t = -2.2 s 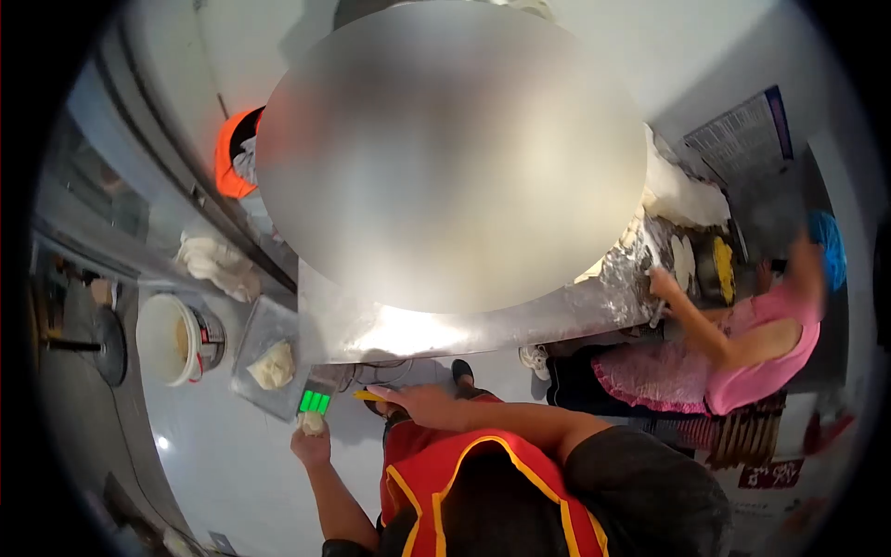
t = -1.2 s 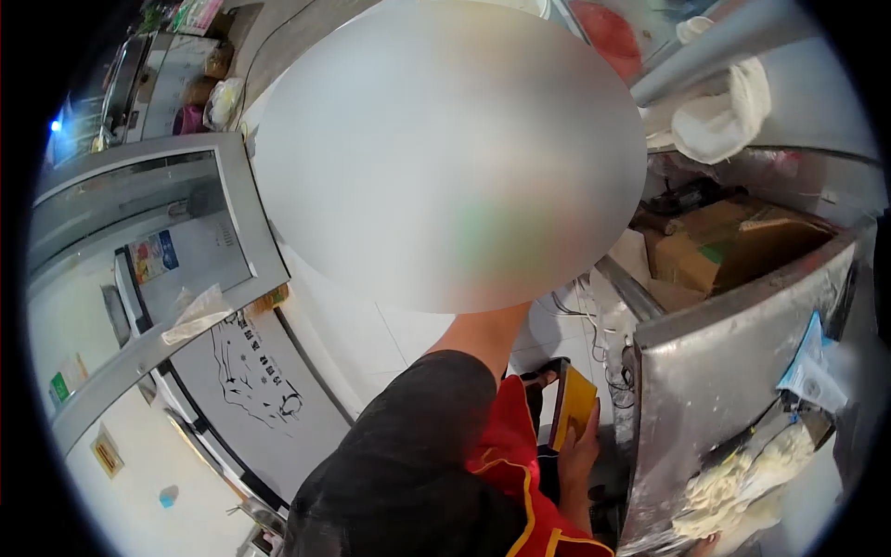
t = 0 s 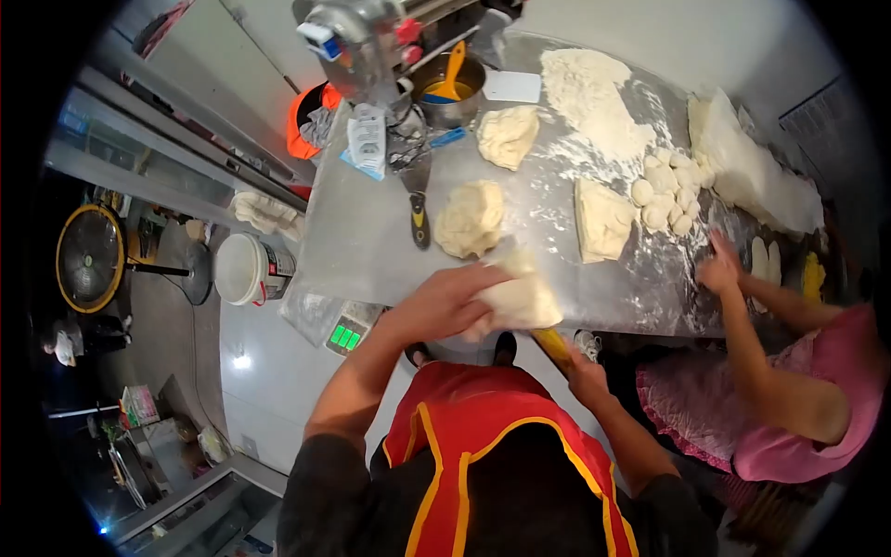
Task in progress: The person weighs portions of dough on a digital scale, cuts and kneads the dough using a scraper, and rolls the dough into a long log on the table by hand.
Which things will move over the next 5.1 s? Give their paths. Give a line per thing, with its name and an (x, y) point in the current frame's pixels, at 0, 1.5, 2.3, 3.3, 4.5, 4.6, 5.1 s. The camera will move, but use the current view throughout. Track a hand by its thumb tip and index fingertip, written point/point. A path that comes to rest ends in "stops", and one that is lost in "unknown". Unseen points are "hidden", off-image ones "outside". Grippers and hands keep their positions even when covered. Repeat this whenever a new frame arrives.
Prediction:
yellow dough scraper: (553, 347) hidden (433, 354) (391, 343) (340, 333) (329, 326) (296, 319)
dough portion: (518, 298) (541, 261) (541, 261) (541, 261) hidden hidden hidden
dough portion: (601, 220) (566, 198) (299, 322) (315, 298) stops
small dough scrap: hidden hidden hidden (326, 348) (317, 328) stops
left hand: (484, 307)/(511, 278) (563, 195)/(567, 171) (288, 322)/(290, 315) (309, 346)/(321, 342) (311, 329)/(312, 333) (306, 320)/(305, 325) (316, 323)/(316, 325)
right hand: (571, 370)/(567, 336) (516, 328)/(504, 298) (425, 344)/(417, 317) (402, 346)/(390, 322) (349, 335)/(338, 316) (339, 328)/(326, 310) (314, 317)/(294, 312)

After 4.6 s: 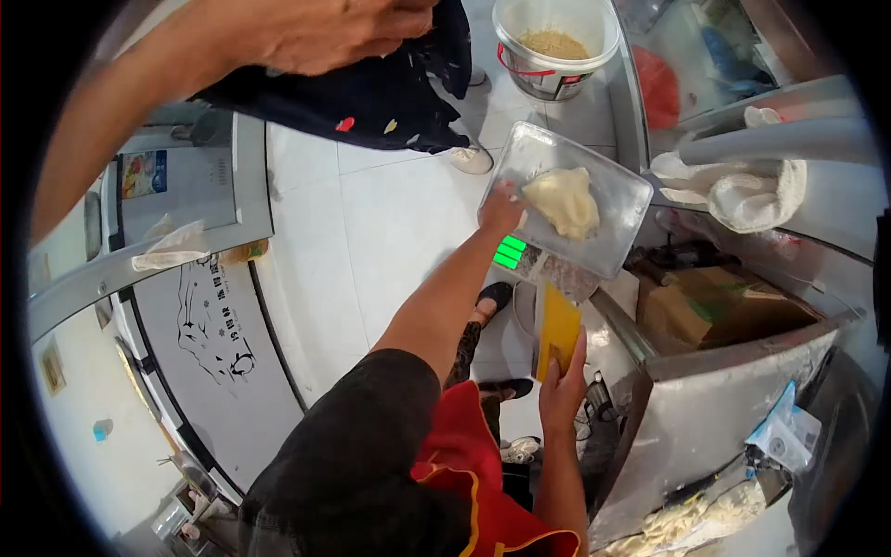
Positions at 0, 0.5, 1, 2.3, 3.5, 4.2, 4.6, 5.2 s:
yellow dough scraper: (557, 331) (539, 213) (536, 224) (557, 379) (568, 288) (553, 350) (545, 373) (572, 327)
small dough scrap: (519, 219) (519, 207) (515, 209) hidden hidden (489, 292) (496, 318) hidden
left hand: (528, 200)/(515, 191) (525, 211)/(518, 205) (511, 208)/(504, 202) (555, 242)/(555, 225) (569, 238)/(563, 232) (502, 275)/(498, 273) (515, 294)/(505, 290) (548, 239)/(543, 231)
right hand: (558, 359)/(585, 328) (552, 255)/(554, 213) (547, 270)/(548, 227) (555, 401)/(585, 371) (562, 308)/(599, 284) (553, 370)/(583, 347) (548, 393)/(580, 367) (571, 353)/(604, 327)

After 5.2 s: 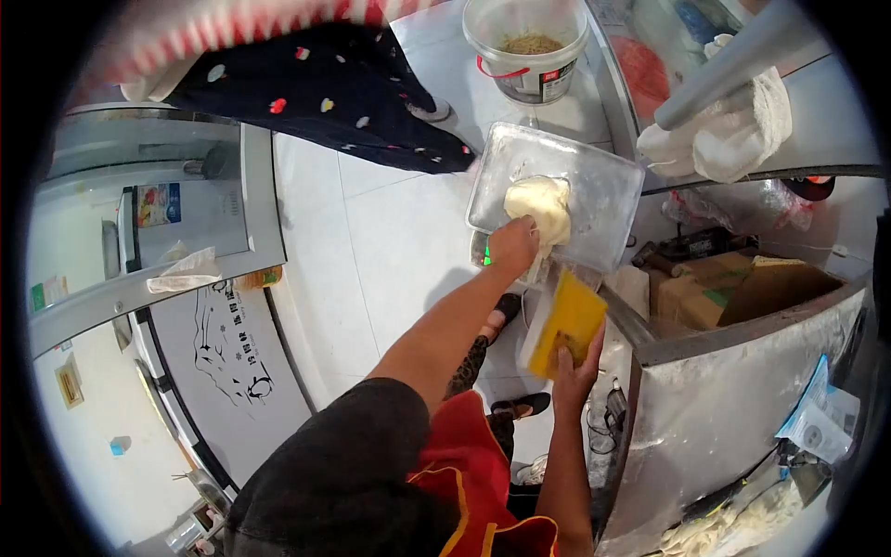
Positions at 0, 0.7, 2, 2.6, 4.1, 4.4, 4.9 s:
yellow dough scraper: (565, 323) (564, 251) (541, 390) (536, 461) outside outside outside
dough portion: (539, 207) (539, 207) (539, 207) (469, 297) (708, 556) stops
small dough scrap: hidden hidden hidden (426, 382) outside stops
left hand: (536, 235)/(530, 227) (528, 236)/(524, 230) (544, 253)/(544, 204) (467, 341)/(468, 327) outside outside outside
right hand: (566, 352)/(601, 320) (565, 279)/(595, 241) (542, 412)/(573, 377) (533, 499)/(561, 468) outside outside outside

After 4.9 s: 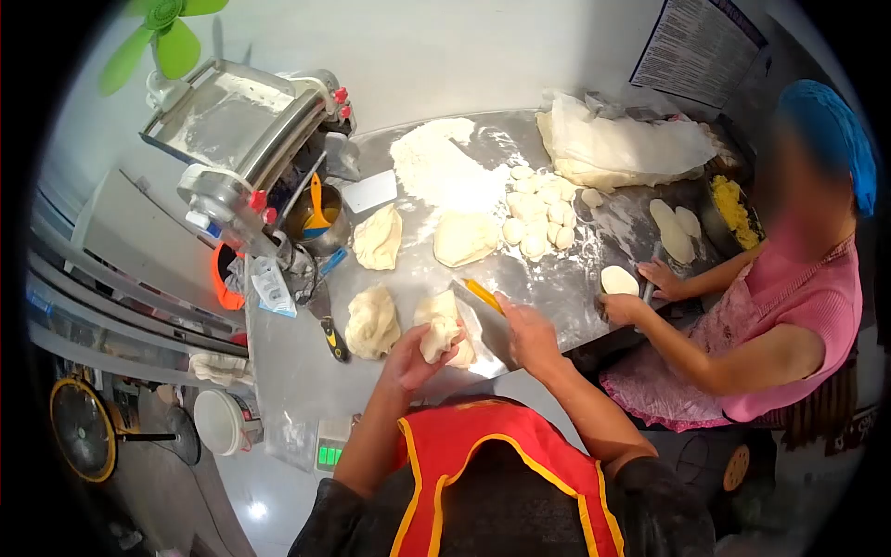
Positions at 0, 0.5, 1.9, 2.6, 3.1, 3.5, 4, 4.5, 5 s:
yellow dough scraper: (483, 295) (499, 297) (488, 274) (483, 301) (498, 285) (532, 226) (544, 132) stops
dough portion: (466, 237) (466, 237) (466, 237) (466, 237) (466, 237) (466, 237) (466, 237) (466, 237) (471, 276)
small dough scrap: (437, 338) (462, 309) (540, 116) (542, 139) (542, 139) (542, 139) hidden hidden hidden
left hand: (424, 320)/(450, 317) (455, 292)/(469, 289) (421, 273)/(427, 275) (475, 337)/(443, 300) (467, 333)/(445, 303) (467, 330)/(445, 301) (464, 321)/(445, 293) (455, 293)/(437, 278) (451, 295)/(436, 285)
right hand: (512, 329)/(500, 295) (499, 316)/(498, 286) (530, 142)/(530, 128) (512, 335)/(507, 287) (528, 303)/(525, 291) (552, 241)/(551, 236) (548, 136)/(552, 137) (467, 214)/(466, 180) (479, 277)/(476, 251)

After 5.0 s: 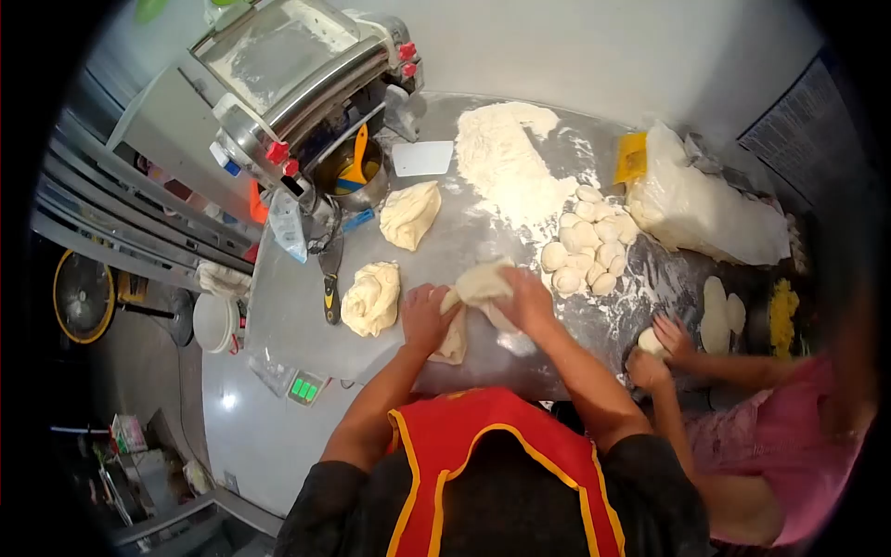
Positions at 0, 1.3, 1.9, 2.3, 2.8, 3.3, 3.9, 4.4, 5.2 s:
dough portion: (448, 327) (505, 326) (475, 349) (487, 315) (476, 324) (480, 324) (486, 317) (481, 342) (483, 345)
dough portion: (489, 290) (451, 241) stops
left hand: (458, 304)/(447, 288) (500, 317)/(500, 300) (477, 354)/(475, 346) (495, 277)/(487, 278) (481, 327)/(478, 320) (486, 288)/(480, 292) (488, 287)/(483, 281) (480, 349)/(478, 340) (492, 360)/(486, 340)
right hand: (493, 299)/(501, 270) (500, 343)/(515, 314) (478, 349)/(478, 337) (501, 275)/(508, 274) (479, 322)/(484, 309) (501, 292)/(504, 298) (494, 285)/(498, 288) (478, 342)/(484, 335) (502, 350)/(510, 333)

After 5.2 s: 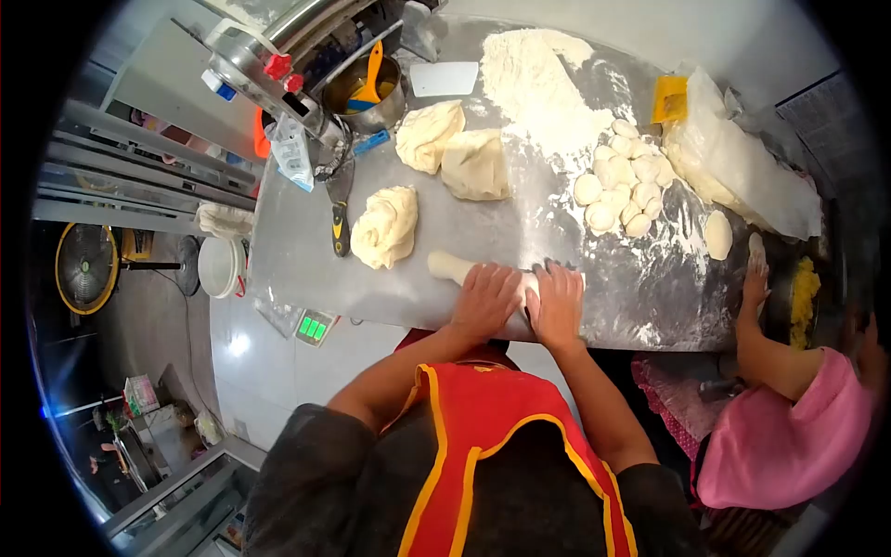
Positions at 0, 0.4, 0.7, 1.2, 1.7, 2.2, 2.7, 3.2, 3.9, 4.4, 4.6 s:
dough portion: (508, 281) (513, 259) stops
lumpy dough mound: (384, 227) (384, 227) (384, 227) (384, 227) (384, 227) (378, 222) (381, 223) (388, 223) (377, 212) (599, 98) (627, 78)
left hand: (518, 298)/(513, 275) (529, 247)/(522, 235) (486, 215)/(506, 224) (499, 279)/(505, 259) (446, 255)/(475, 244) (360, 225)/(383, 219) (396, 253)/(383, 225) (371, 260)/(360, 237) (362, 218)/(358, 210) (425, 224)/(416, 207) (454, 245)/(442, 220)
right hand: (531, 287)/(541, 269) (548, 243)/(553, 246) (557, 251)/(561, 246) (513, 255)/(506, 256) (483, 236)/(473, 236) (381, 209)/(389, 222) (385, 216)/(388, 216) (395, 239)/(380, 218) (371, 228)/(376, 204) (602, 90)/(608, 90) (625, 71)/(634, 73)

